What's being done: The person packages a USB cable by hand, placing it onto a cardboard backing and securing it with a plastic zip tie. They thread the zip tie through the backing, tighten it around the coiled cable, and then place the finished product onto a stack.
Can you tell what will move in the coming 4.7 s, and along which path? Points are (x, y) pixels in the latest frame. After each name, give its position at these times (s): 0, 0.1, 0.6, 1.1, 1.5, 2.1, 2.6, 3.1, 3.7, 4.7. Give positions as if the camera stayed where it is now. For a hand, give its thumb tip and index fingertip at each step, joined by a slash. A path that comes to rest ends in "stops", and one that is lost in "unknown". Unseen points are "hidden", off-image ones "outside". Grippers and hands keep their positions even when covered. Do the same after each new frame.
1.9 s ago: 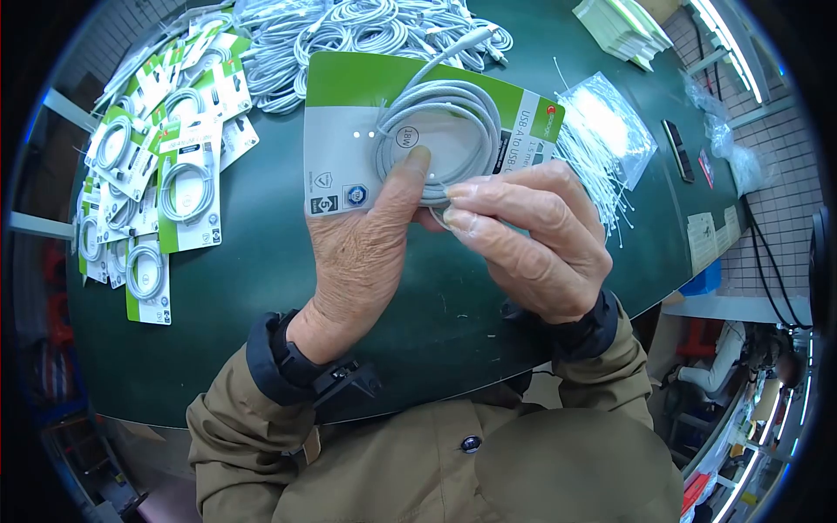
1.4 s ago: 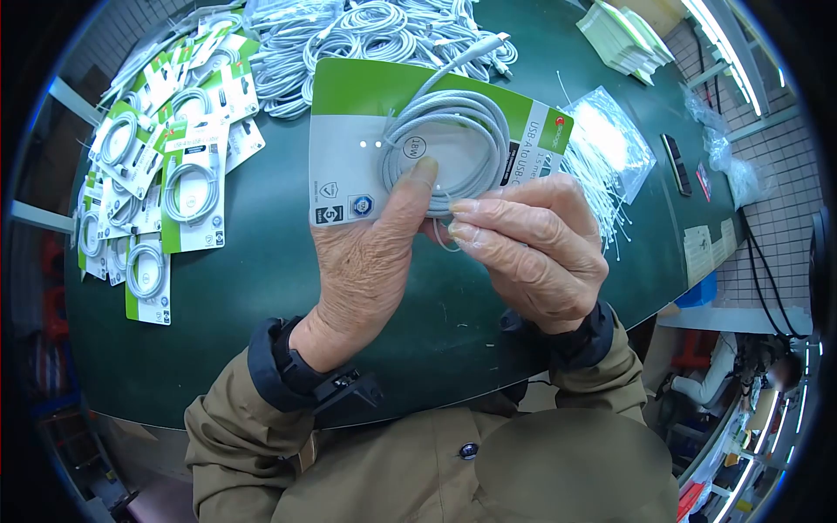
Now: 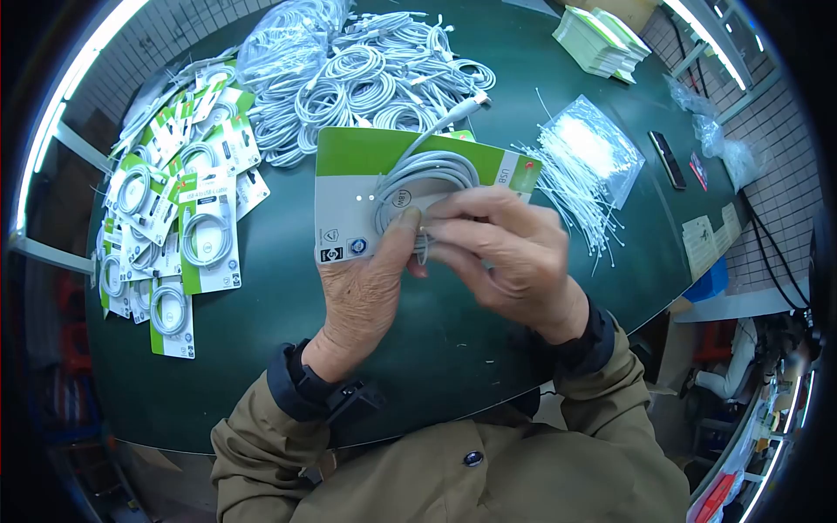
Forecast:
green and white cardboard backing card: (424, 197) (417, 193) (464, 233) (467, 241) (478, 236) (475, 225) (468, 227) (440, 286) (399, 250) (418, 274)
coiled white USB cable: (426, 199) (422, 197) (462, 236) (468, 245) (470, 234) (458, 212) (452, 214) (434, 291) (387, 255) (416, 279)
white plastic zip tie: (424, 246) (417, 247) (435, 284) (433, 290) (448, 281) hidden hidden hidden hidden hidden
left hand: (410, 215)/(403, 195) (403, 208)/(396, 185) (444, 247)/(433, 207) (450, 256)/(442, 218) (456, 243)/(441, 205) (445, 243)/(433, 208) (438, 233)/(436, 213) (429, 298)/(423, 260) (373, 281)/(336, 232) (378, 273)/(409, 239)
right hand: (454, 232)/(454, 224) (520, 186)/(530, 175) (507, 272)/(485, 252) (511, 283)/(492, 254) (515, 281)/(486, 247) (467, 255)/(459, 236) (457, 260)/(449, 234) (460, 257)/(467, 248) (458, 248)/(452, 217) (438, 265)/(439, 252)

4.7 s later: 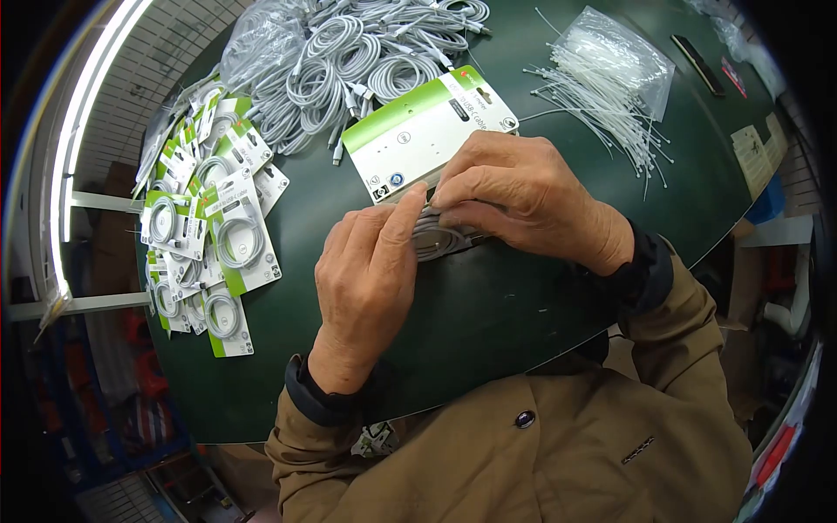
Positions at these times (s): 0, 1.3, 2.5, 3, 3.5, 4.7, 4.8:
green and white cardboard backing card: (434, 229) (427, 203) (480, 213) (500, 227) (497, 229) stops
coiled white USB cable: (433, 235) (425, 223) (456, 238) (479, 244) (478, 248) stops
white plastic zip tie: hidden (412, 188) (454, 189) (473, 196) (468, 202) (471, 230) hidden
white plastic zip tie: hidden hidden (553, 77) (523, 92) (494, 119) (457, 206) (454, 205)
left hand: (397, 235)/(415, 193) (388, 229)/(393, 217) (415, 238)/(424, 232) (437, 246)/(453, 238) (439, 251)/(451, 243) stops
right hand: (455, 215)/(448, 200) (453, 212)/(465, 199) (558, 75)/(561, 69) (522, 84)/(505, 79) (490, 128)/(473, 122) (451, 213)/(457, 213) (449, 216)/(454, 216)

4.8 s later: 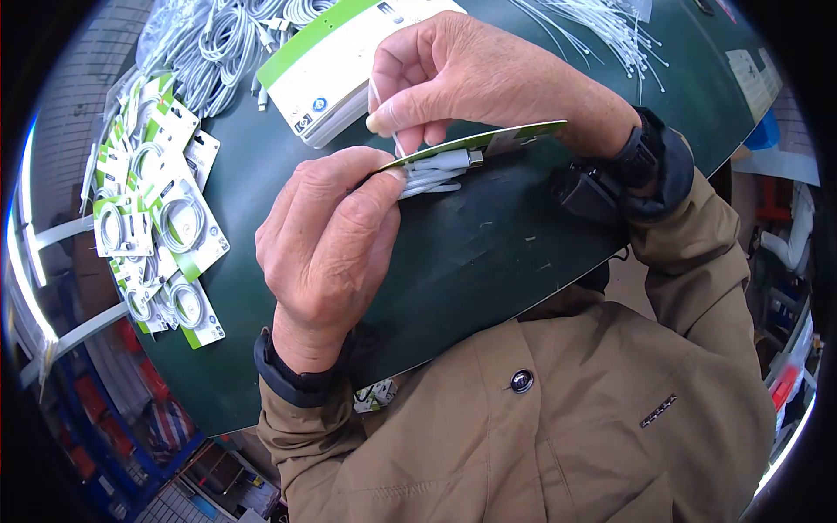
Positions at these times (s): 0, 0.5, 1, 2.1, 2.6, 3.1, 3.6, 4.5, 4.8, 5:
green and white cardboard backing card: (455, 146) (452, 148) (450, 154) (399, 195) (406, 198) (423, 199) (430, 201) (431, 205) (423, 205) (414, 205)
coiled white USB cable: (429, 175) (429, 176) (433, 178) (383, 196) (396, 197) (410, 200) (417, 203) (416, 203) (410, 204) (402, 204)
white plastic zip tie: (387, 118) (413, 173) (432, 205) (332, 138) (358, 147) (347, 133) (346, 140) (357, 127) (353, 140) (367, 145)
left hand: (376, 185)/(389, 174) (379, 185)/(387, 180) (393, 183)/(388, 185) (351, 187)/(353, 163) (370, 184)/(369, 164) (376, 190)/(371, 175) (384, 189)/(382, 170) (385, 193)/(385, 178) (380, 191)/(376, 160) (373, 190)/(372, 159)
right hand: (380, 133)/(391, 133) (394, 131)/(405, 139) (398, 140)/(391, 135) (392, 162)/(358, 134) (391, 164)/(363, 132) (358, 159)/(373, 138) (355, 153)/(367, 130) (360, 136)/(365, 112) (361, 142)/(339, 129) (372, 172)/(345, 164)

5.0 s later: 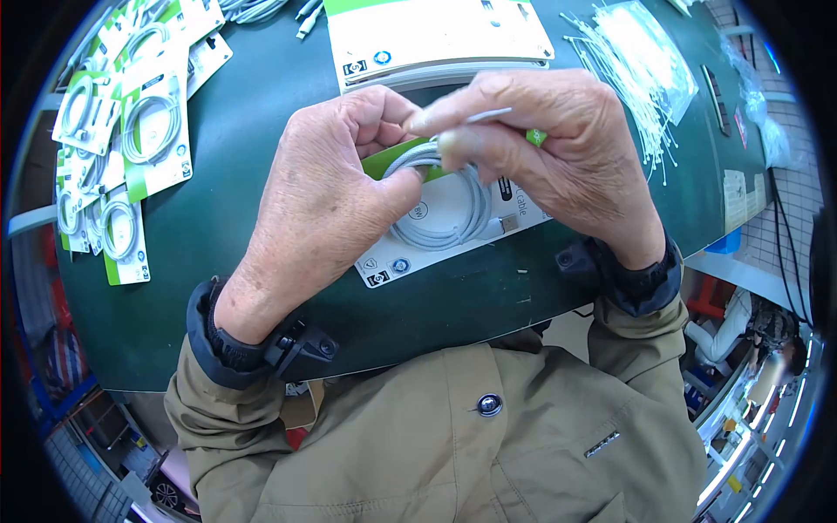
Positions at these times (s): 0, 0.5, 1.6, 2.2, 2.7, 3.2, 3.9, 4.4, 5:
green and white cardboard backing card: (449, 203) (437, 187) (422, 183) (425, 185) (428, 188) (431, 176) (470, 166) (471, 192) (496, 211)
coiled white USB cable: (435, 196) (423, 184) (407, 181) (409, 183) (411, 186) (411, 180) (429, 185) (438, 208) (456, 222)
white plastic zip tie: (460, 123) (428, 162) (422, 154) (424, 144) (419, 137) (396, 125) (400, 147) (438, 152) (439, 170)
left hand: (411, 170)/(423, 138) (403, 160)/(412, 136) (370, 163)/(398, 129) (373, 162)/(399, 132) (398, 161)/(403, 136) (394, 157)/(403, 133) (387, 153)/(403, 116) (392, 197)/(435, 157) (436, 233)/(465, 189)
right hand: (449, 152)/(424, 130) (466, 187)/(433, 168) (462, 176)/(464, 182) (448, 171)/(446, 169) (446, 179)/(398, 159) (447, 171)/(424, 125) (508, 152)/(451, 106) (469, 132)/(473, 121) (465, 153)/(473, 154)

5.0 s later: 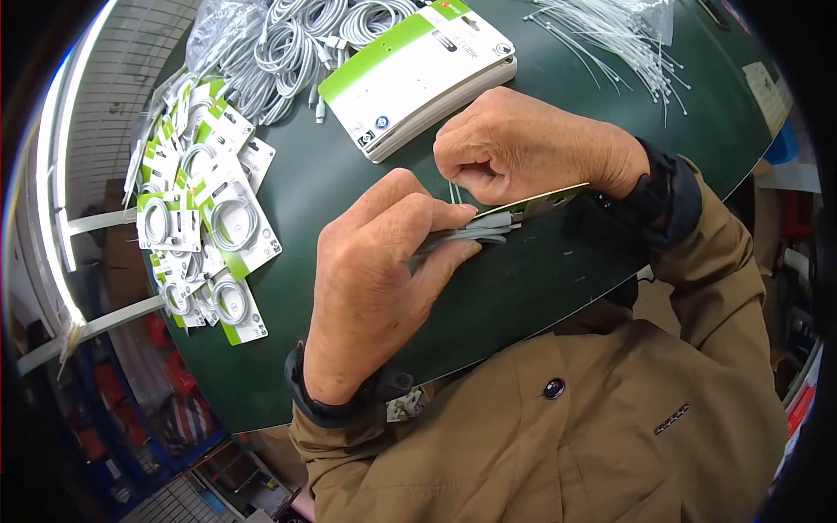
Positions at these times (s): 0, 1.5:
green and white cardboard backing card: (494, 216) (380, 116)
coiled white USB cable: (464, 235) (390, 150)
left hand: (457, 247)/(458, 210) (357, 145)/(317, 104)
right hand: (470, 173)/(476, 172) (429, 121)/(411, 119)

